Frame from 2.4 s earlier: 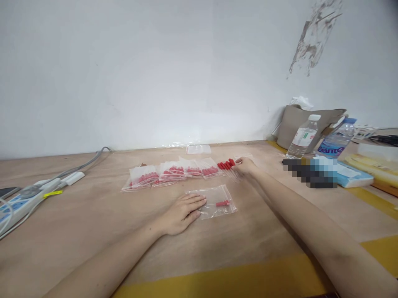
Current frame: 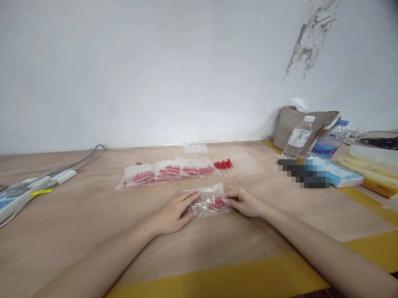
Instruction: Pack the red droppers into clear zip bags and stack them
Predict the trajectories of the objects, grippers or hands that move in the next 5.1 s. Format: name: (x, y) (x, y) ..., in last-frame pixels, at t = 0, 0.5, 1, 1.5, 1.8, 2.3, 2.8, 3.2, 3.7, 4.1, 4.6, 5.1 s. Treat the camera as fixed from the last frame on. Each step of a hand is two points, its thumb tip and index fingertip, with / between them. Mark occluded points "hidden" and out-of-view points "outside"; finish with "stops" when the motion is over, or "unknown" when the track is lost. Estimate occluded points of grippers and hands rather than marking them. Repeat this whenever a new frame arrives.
red dropper: hidden (231, 167) (234, 161) (233, 183) (217, 199) hidden hidden hidden hidden hidden hidden hidden
red dropper: hidden hidden hidden (237, 167) (237, 167) (237, 167) (234, 166) (242, 169) (236, 183) (229, 189) (216, 193) hidden
left hand: (197, 213)/(203, 193) (196, 206)/(195, 211) (196, 211)/(204, 202) (197, 210)/(203, 195) (197, 211)/(203, 195) (197, 212)/(204, 198) (201, 212)/(208, 198) (200, 212)/(208, 199) (200, 213)/(207, 196) unknown
right hand: (223, 203)/(219, 206) (235, 170)/(235, 169) (231, 163)/(231, 160) (230, 182)/(236, 177) (222, 195)/(224, 193) (226, 192)/(223, 191) (233, 170)/(235, 169) (239, 170)/(244, 159) (238, 179)/(242, 179) (230, 192)/(230, 189) (220, 195)/(220, 194) (233, 169)/(235, 169)

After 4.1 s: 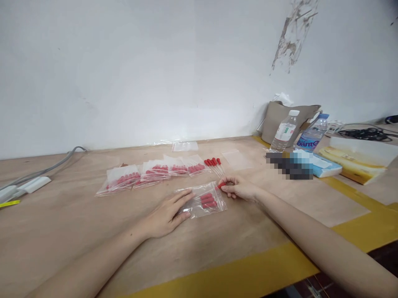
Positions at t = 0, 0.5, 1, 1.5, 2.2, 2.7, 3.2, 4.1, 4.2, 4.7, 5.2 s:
clear zip bag: (203, 200) (202, 201) (203, 201) (202, 200) (203, 200) (203, 200) (203, 200) (210, 204) (218, 195) (192, 166) (193, 168)
red dropper: (218, 187) (205, 193) hidden hidden hidden hidden hidden hidden hidden hidden hidden
red dropper: (220, 164) (220, 164) (220, 165) (228, 157) (228, 177) (225, 182) (215, 189) hidden hidden hidden hidden
right hand: (220, 190)/(220, 187) (210, 193)/(210, 193) (223, 166)/(225, 166) (226, 162)/(227, 152) (225, 179)/(232, 171) (224, 183)/(227, 178) (218, 192)/(219, 188) (217, 188)/(217, 193) (229, 176)/(227, 180) (200, 161)/(199, 164) (232, 166)/(235, 164)

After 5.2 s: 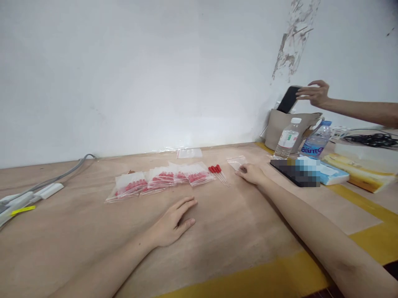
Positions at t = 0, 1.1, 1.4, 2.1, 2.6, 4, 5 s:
clear zip bag: (239, 165) (214, 208) (211, 208) (215, 210) stops
red dropper: (221, 171) (221, 170) (223, 169) (242, 183) (243, 184) (227, 203) (215, 207)
left hand: (193, 219)/(199, 202) (203, 231)/(211, 219) (194, 220)/(199, 216) (196, 220)/(203, 213) (197, 221)/(204, 212) (198, 224)/(207, 211) (200, 232)/(212, 219)
right hand: (237, 172)/(240, 170) (219, 175)/(222, 173) (220, 171)/(223, 172) (236, 182)/(244, 173) (238, 183)/(244, 176) (234, 207)/(235, 200) (221, 202)/(216, 209)

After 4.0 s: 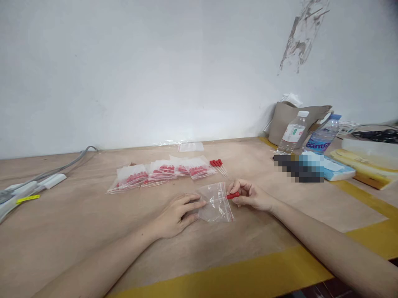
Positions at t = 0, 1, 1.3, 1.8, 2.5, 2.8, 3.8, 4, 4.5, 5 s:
clear zip bag: (213, 204) (213, 204) (213, 207) (217, 206) (218, 210) (218, 211) (216, 204) (216, 204) (214, 204) (217, 203)
red dropper: (228, 196) (216, 200) (218, 201) (217, 207) (217, 207) (217, 207) (217, 207) (217, 207) hidden hidden
red dropper: (222, 165) (222, 165) (222, 165) (222, 165) (225, 161) (243, 167) (238, 181) (233, 190) (220, 203) hidden
left hand: (198, 216)/(207, 204) (199, 224)/(212, 211) (198, 213)/(202, 200) (198, 219)/(203, 210) (197, 219)/(196, 221) (198, 220)/(204, 215) (198, 219)/(205, 201) (198, 219)/(203, 202) (198, 218)/(204, 199) (198, 214)/(201, 213)
right hand: (234, 201)/(236, 194) (221, 196)/(216, 202) (222, 200)/(218, 201) (230, 181)/(233, 180) (219, 153)/(220, 154) (240, 166)/(243, 163) (239, 179)/(240, 176) (236, 185)/(234, 184) (227, 202)/(225, 203) (220, 168)/(223, 166)

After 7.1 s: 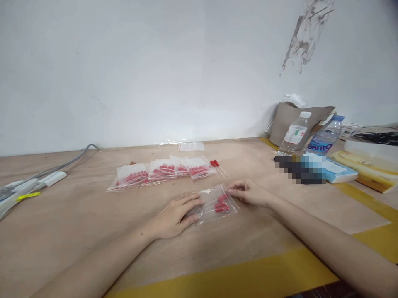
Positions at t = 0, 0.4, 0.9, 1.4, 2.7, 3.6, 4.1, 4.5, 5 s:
red dropper: (218, 166) (218, 165) (233, 161) (236, 172) (219, 196) hidden hidden hidden hidden
red dropper: (215, 166) (215, 166) (215, 166) (215, 166) (215, 166) (215, 166) (215, 166) (215, 166) (235, 161)
right hand: (228, 191)/(226, 194) (218, 171)/(222, 167) (232, 163)/(230, 166) (233, 175)/(240, 164) (219, 194)/(218, 194) (227, 203)/(227, 195) (221, 198)/(221, 202) (220, 170)/(224, 165) (231, 165)/(232, 158)

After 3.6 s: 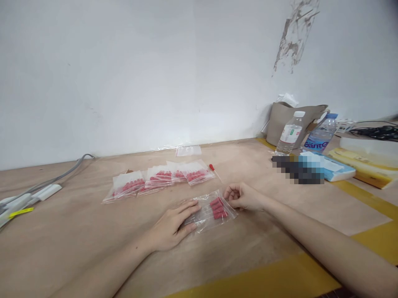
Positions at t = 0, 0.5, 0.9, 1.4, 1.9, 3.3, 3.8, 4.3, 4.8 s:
red dropper: (213, 171) (213, 171) (213, 171) (232, 165) (232, 181) (210, 197) hidden hidden hidden
left hand: (195, 225)/(203, 207) (195, 225)/(203, 207) (195, 225)/(203, 213) (195, 227)/(204, 211) (194, 228)/(204, 212) (194, 227)/(204, 210) (194, 228)/(204, 210) (189, 221)/(201, 212) (188, 212)/(197, 205)
right hand: (227, 208)/(226, 200) (220, 203)/(220, 207) (218, 174)/(223, 168) (230, 168)/(230, 161) (230, 182)/(235, 173) (219, 200)/(222, 198) (220, 188)/(220, 190) (219, 190)/(222, 190) (196, 182)/(191, 173)

